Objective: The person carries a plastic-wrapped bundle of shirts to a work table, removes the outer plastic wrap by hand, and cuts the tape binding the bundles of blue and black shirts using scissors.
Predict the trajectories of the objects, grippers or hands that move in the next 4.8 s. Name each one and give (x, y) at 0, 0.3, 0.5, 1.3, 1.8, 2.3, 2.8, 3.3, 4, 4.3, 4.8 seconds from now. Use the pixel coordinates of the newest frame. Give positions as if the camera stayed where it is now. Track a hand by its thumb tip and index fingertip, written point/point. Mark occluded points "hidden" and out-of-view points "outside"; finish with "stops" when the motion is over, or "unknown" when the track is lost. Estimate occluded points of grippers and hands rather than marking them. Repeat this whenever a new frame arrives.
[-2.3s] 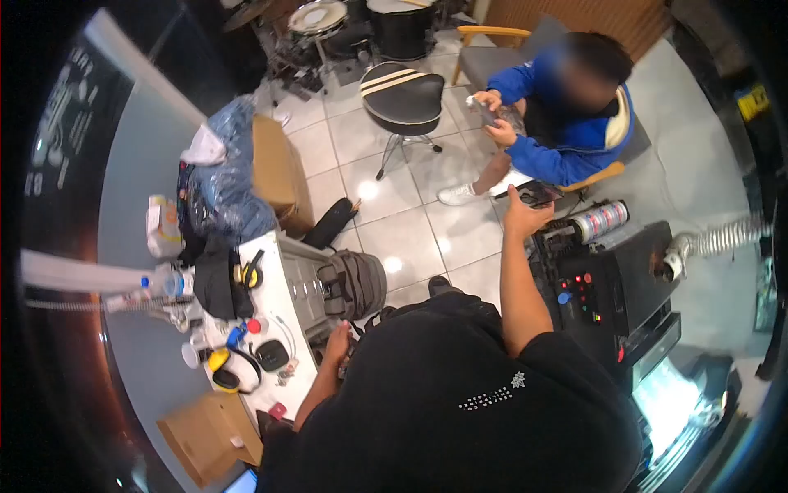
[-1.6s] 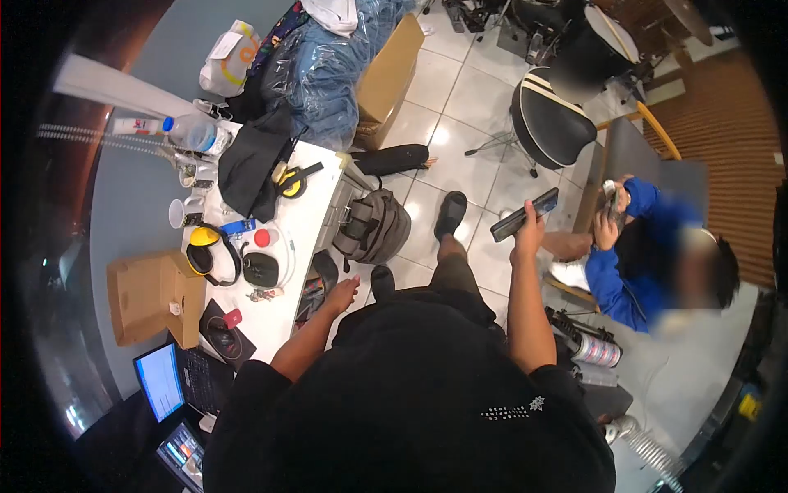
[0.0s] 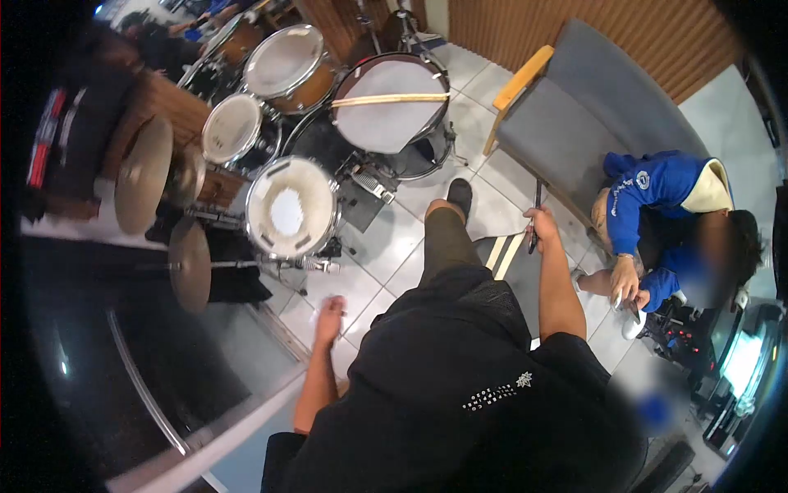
black smartphone: (536, 216) (527, 145) (533, 140) (540, 69) (509, 14) outside outside outside (622, 27) (653, 41) (699, 76)
slatted wooden door: (492, 27) (492, 27) (492, 27) outside outside outside outside outside hidden hidden hidden
left hand: (340, 299)/(341, 297) (424, 189)/(420, 193) (441, 103)/(435, 109) outside outside outside outside outside outside outside (665, 15)/(664, 18)
right hand: (526, 210)/(534, 202) (521, 146)/(529, 145) (531, 140)/(540, 143) (536, 67)/(532, 72) (506, 11)/(509, 17) outside/(522, 0) outside outside (626, 25)/(624, 34) (654, 36)/(654, 46) (703, 76)/(700, 81)

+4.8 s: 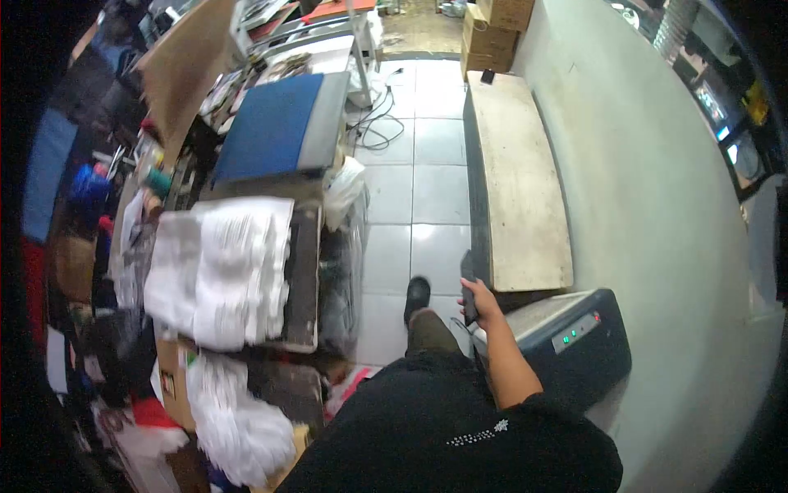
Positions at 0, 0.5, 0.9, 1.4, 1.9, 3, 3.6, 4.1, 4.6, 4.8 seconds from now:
black smartphone: (469, 287) (497, 112) (471, 44) outside outside outside outside outside outside outside
left hand: (327, 436)/(328, 427) (383, 110)/(378, 118) (396, 42)/(391, 47) outside outside outside outside outside outside outside
right hand: (463, 277)/(465, 277) (499, 126)/(495, 134) (473, 56)/(472, 61) (453, 5)/(454, 8) outside outside outside outside outside outside

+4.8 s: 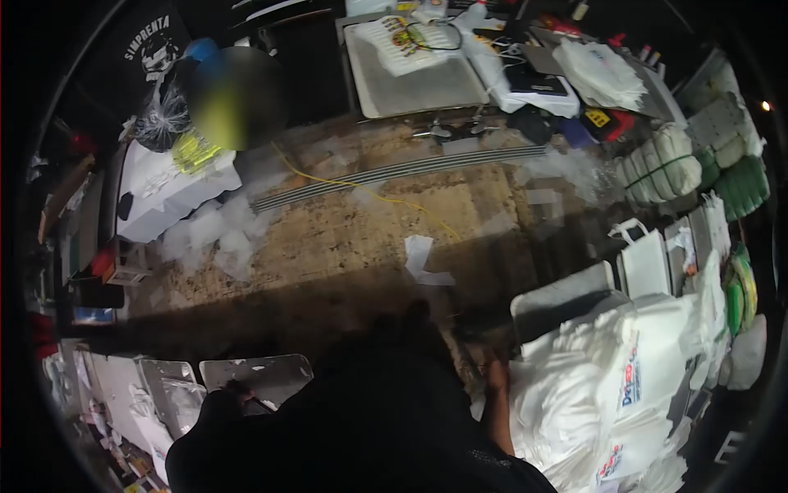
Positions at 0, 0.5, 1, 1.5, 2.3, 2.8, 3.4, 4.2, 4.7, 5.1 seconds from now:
black smartphone: (252, 409) (236, 408) stops
plastic-wrapped bundle of blue, black and white shirts: (167, 108) (167, 108) (167, 108) (174, 95) (88, 177) (90, 342) (120, 395) stops
clear drinking glass: hidden hidden hidden hidden (107, 396) (107, 396) (107, 396) (100, 408) (107, 423) (106, 421)
left hand: (254, 394)/(241, 375) (257, 244)/(239, 235) (193, 238)/(192, 242) (132, 130)/(126, 133) (82, 225)/(77, 222) (83, 371)/(93, 380) (118, 407)/(122, 414) (107, 378)/(118, 392) (126, 387)/(135, 394) (122, 388)/(129, 395)
right hand: (483, 347)/(484, 345) (415, 169)/(417, 170) (251, 101)/(261, 107) (208, 50)/(208, 57) (96, 129)/(102, 120) (68, 302)/(70, 311) (99, 377)/(104, 381) (105, 408)/(103, 409) (114, 425)/(112, 426) (113, 410)/(112, 410)

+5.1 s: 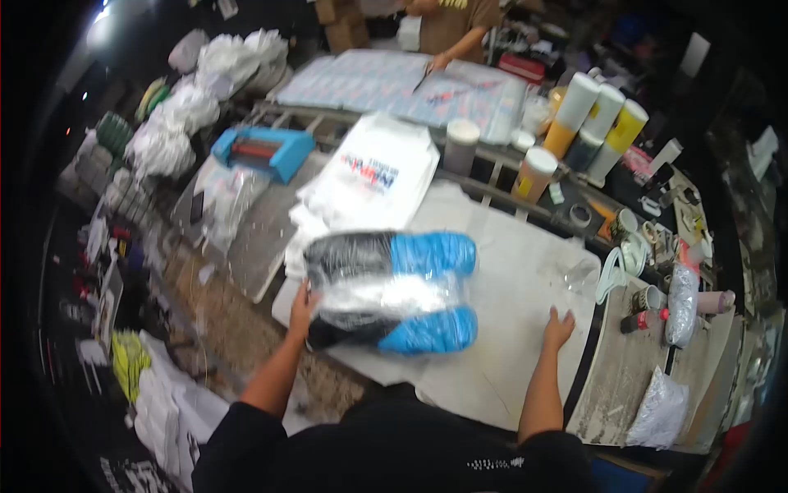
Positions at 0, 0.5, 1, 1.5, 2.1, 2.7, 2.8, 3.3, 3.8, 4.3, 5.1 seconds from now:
plastic-wrapped bundle of blue, black and white shirts: (390, 292) (390, 291) (454, 302) (438, 305) (438, 305) (444, 304) (443, 304) (442, 300) (446, 297) (450, 304) (442, 301)
left hand: (317, 292)/(308, 275) (324, 297)/(320, 269) (387, 292)/(381, 258) (408, 271)/(409, 268) (396, 276)/(400, 261) (403, 264)/(408, 254) (393, 273)/(396, 249) (408, 241)/(416, 228) (416, 233)/(427, 219) (402, 252)/(406, 247) (406, 270)/(404, 259)
right hand: (553, 306)/(571, 309) (459, 299)/(464, 284) (521, 336)/(528, 328) (398, 308)/(407, 299) (439, 285)/(445, 287) (455, 273)/(455, 288) (451, 268)/(457, 285) (410, 267)/(426, 254) (417, 254)/(432, 253) (421, 253)/(432, 254) (388, 295)/(404, 289)

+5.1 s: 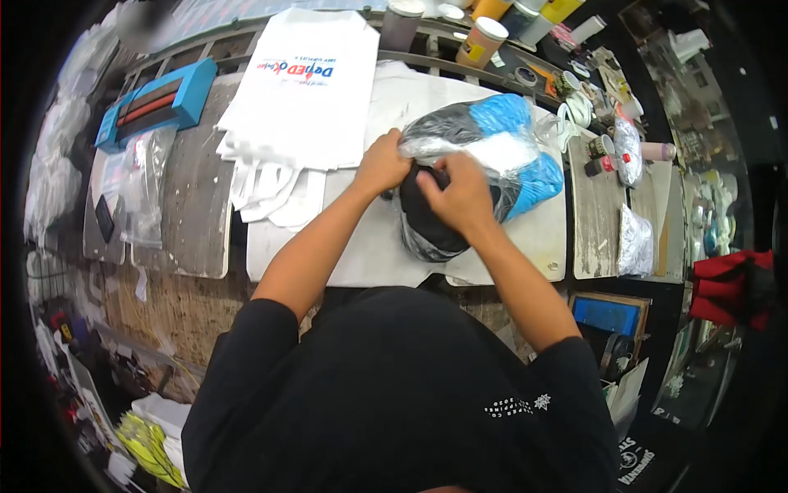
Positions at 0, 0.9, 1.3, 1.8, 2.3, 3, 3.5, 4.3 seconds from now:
plastic-wrapped bundle of blue, black and white shirts: (474, 169) (471, 173) (468, 170) (473, 167) (461, 164) (455, 183) (444, 177) (444, 177)
loose piece of black fabric: (427, 197) (587, 245) (554, 247) (554, 247) (554, 247) (554, 247) hidden hidden
left hand: (407, 151)/(398, 140) (408, 157)/(400, 114) (424, 187)/(419, 158) (493, 168)/(493, 162) (504, 160)/(498, 157) (479, 224)/(469, 207) (276, 336)/(273, 322) (140, 382)/(141, 378)
right hand: (423, 179)/(441, 166) (631, 243)/(611, 230) (514, 203)/(525, 193) (499, 190)/(517, 186) (510, 178)/(517, 177) (499, 163)/(502, 160) (399, 140)/(396, 127) unknown

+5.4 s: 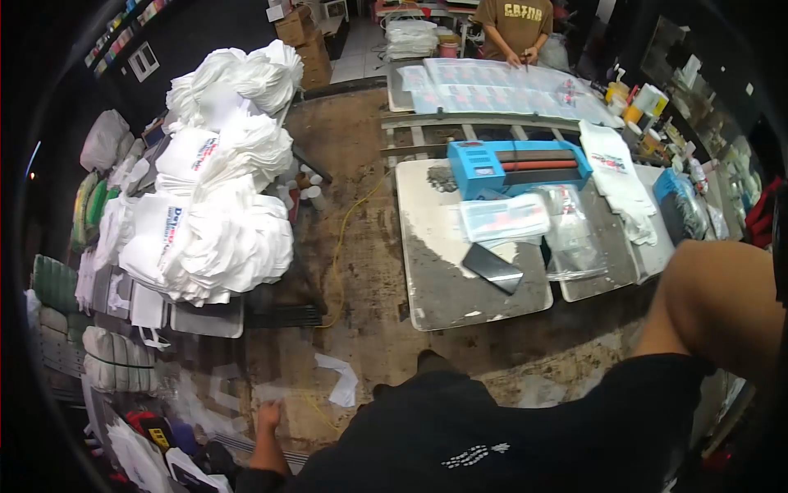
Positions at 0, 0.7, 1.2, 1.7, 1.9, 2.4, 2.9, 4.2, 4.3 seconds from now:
left hand: (278, 399)/(277, 403) (306, 197)/(312, 180) unknown

